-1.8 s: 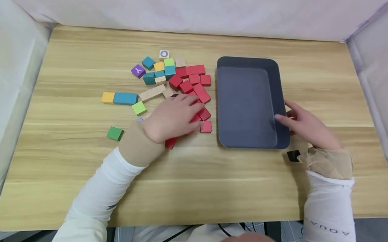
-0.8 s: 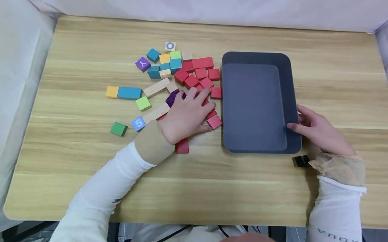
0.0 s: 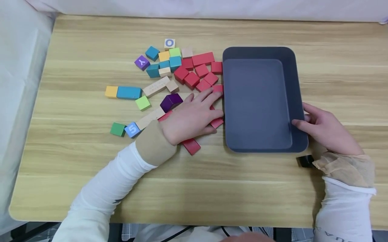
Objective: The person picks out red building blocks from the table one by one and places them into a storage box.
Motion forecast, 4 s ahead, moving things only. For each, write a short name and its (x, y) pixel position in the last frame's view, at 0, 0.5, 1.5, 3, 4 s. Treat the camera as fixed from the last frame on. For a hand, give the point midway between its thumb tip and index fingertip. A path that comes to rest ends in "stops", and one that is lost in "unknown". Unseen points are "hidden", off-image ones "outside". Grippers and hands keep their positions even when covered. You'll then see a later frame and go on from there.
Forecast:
small red square block: (217, 122) (218, 112) (266, 131) (263, 140) (263, 140)
thick red rectangular block: (190, 145) (190, 145) hidden (196, 143) (202, 156)
left hand: (221, 122) (222, 117) (264, 130) (196, 142) (201, 155)

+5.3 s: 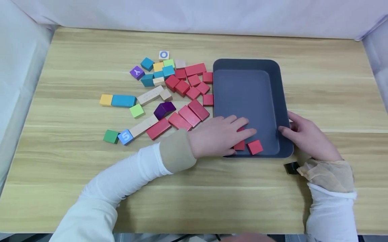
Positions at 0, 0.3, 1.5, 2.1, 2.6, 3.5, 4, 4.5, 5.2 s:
flat red rectangular block: (198, 110) (198, 110) (203, 121) (212, 111) (222, 118) (228, 135) stops
flat red rectangular block: (189, 116) (189, 116) (189, 116) (189, 116) (189, 116) (189, 116) (189, 116) (189, 116) (189, 124)
flat red rectangular block: (179, 122) (179, 122) (179, 122) (179, 122) (179, 122) (179, 122) (179, 122) (179, 122) (180, 131)
left hand: (246, 143) (233, 130) (202, 117) (212, 116) (224, 121) (218, 135) (218, 133) (195, 106) (181, 130)

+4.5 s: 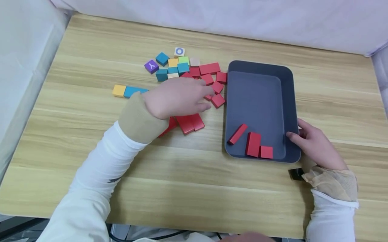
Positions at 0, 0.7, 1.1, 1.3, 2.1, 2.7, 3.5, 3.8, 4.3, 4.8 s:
flat red rectangular block: (197, 122) (200, 122) (207, 121) (214, 121) (239, 111) (240, 117) stops
flat red rectangular block: (186, 124) (191, 128) (199, 127) (205, 126) hidden hidden hidden (220, 121) (220, 129) (219, 123)
left hand: (210, 104) (193, 127) (204, 125) (211, 124) (244, 116) (241, 122) (246, 112) (224, 107) (219, 128) (219, 122)

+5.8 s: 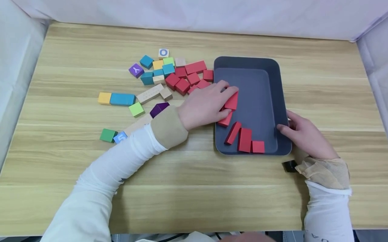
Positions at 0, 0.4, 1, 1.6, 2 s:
left hand: (233, 101) (232, 97) (232, 103) (229, 104) (204, 89)

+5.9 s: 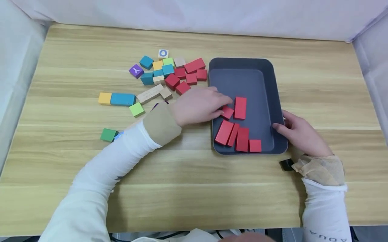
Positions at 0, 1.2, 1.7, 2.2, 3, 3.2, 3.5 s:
small red square block: hidden (203, 112) (213, 99) (224, 116) (222, 116) stops
left hand: (226, 109) (205, 113) (214, 104) (225, 118) (226, 118) (227, 115) (209, 91)

